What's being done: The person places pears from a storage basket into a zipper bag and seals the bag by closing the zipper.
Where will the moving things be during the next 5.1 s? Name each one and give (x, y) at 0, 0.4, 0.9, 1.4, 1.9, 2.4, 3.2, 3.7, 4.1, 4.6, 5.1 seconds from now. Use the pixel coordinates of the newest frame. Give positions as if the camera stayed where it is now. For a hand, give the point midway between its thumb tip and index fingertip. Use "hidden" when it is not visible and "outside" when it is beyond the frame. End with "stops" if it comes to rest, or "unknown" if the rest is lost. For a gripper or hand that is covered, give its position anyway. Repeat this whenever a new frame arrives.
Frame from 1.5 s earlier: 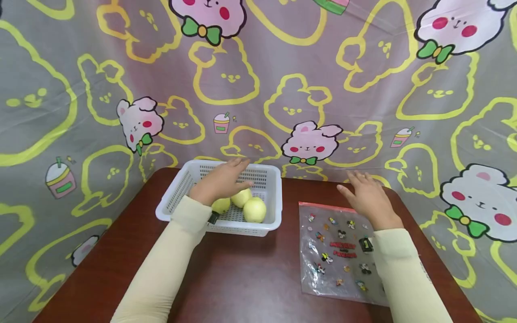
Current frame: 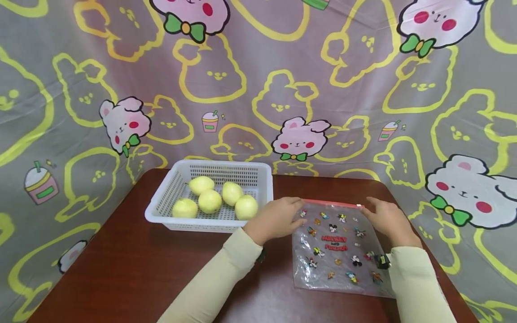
clear zipper bag with cartoon print: (334, 244) (334, 244) (334, 244) (334, 244) (334, 244) (336, 241) (343, 235) (346, 216) (353, 201) (352, 188) (351, 186)
left hand: (306, 213) (305, 226) (301, 229) (297, 231) (300, 235) (308, 229) (306, 216) (304, 205) (306, 184) (299, 163) (300, 164)
right hand: (364, 204) (366, 218) (369, 224) (369, 237) (366, 236) (371, 228) (374, 209) (386, 198) (404, 186) (407, 178) (400, 185)

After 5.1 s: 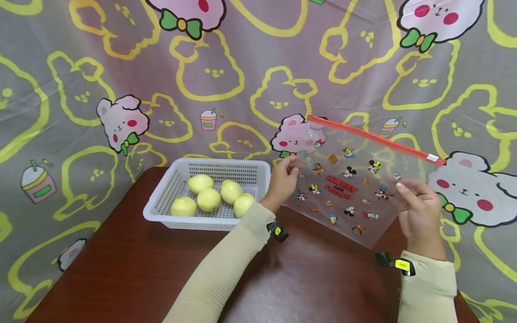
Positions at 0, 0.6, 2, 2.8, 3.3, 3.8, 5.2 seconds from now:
clear zipper bag with cartoon print: (349, 184) (341, 188) (333, 179) (312, 184) (307, 190) (303, 190) (323, 207)
left hand: (298, 162) (294, 164) (319, 149) (318, 145) (314, 143) (318, 148) (298, 167)
right hand: (399, 183) (387, 190) (351, 168) (319, 177) (306, 180) (333, 157) (366, 175)

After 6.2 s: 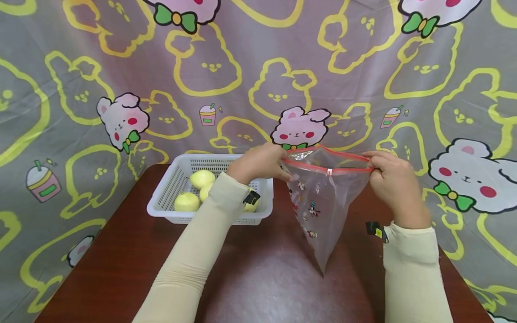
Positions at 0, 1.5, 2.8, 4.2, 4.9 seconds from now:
clear zipper bag with cartoon print: (325, 202) (315, 193) (303, 189) stops
left hand: (286, 174) (284, 155) (274, 147) (272, 144) (270, 145)
right hand: (376, 170) (351, 162) (335, 163) stops

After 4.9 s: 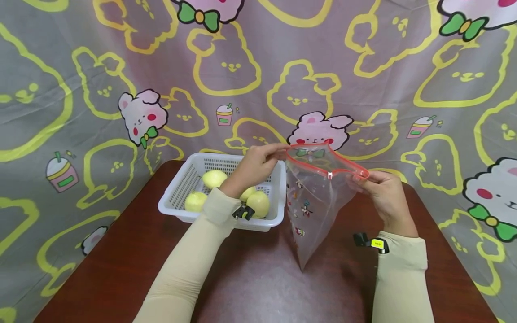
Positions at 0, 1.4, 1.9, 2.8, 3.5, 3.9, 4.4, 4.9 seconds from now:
left hand: (285, 151) (277, 165) (271, 178) (263, 193) (263, 198) (265, 202) (268, 205) (269, 205)

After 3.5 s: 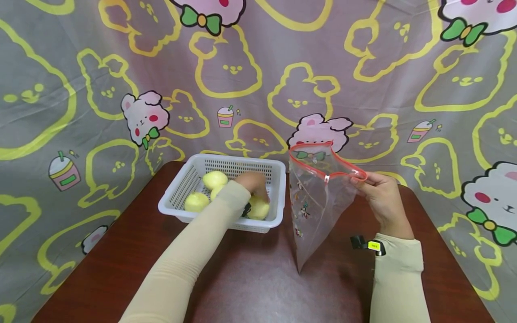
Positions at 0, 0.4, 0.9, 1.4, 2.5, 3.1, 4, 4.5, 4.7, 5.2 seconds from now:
yellow pear: (258, 207) (258, 207) (258, 207) (259, 208) (261, 204) (262, 200) (262, 191) (267, 185) (269, 181) (271, 177)
left hand: (263, 200) (265, 203) (267, 207) (269, 206) (268, 205) (270, 196) (269, 187) (273, 180) (276, 176) (277, 173)

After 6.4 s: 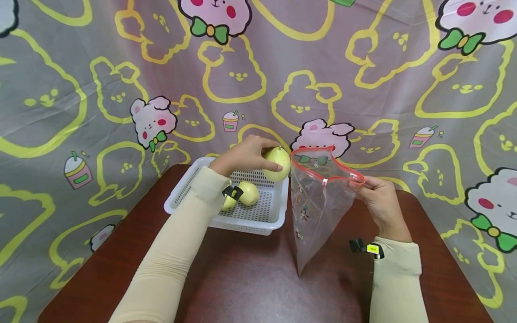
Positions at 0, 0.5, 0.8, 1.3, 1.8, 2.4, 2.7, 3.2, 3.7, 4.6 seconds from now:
clear zipper bag with cartoon print: (315, 204) (315, 204) (315, 204) (313, 204) (313, 204) (313, 202) (312, 202) (312, 206) (309, 207) (304, 209)
yellow pear: (276, 164) (278, 159) (279, 154) (285, 146) (295, 143) (308, 146) (309, 151) (310, 161) (307, 169) (303, 186)
left hand: (283, 159) (284, 154) (286, 149) (292, 141) (302, 137) (316, 141) (317, 146) (317, 160) (313, 166) (311, 180)
right hand: (349, 181) (349, 181) (347, 181) (347, 181) (347, 181) (347, 180) (345, 180) (343, 180) (340, 181) (331, 183)

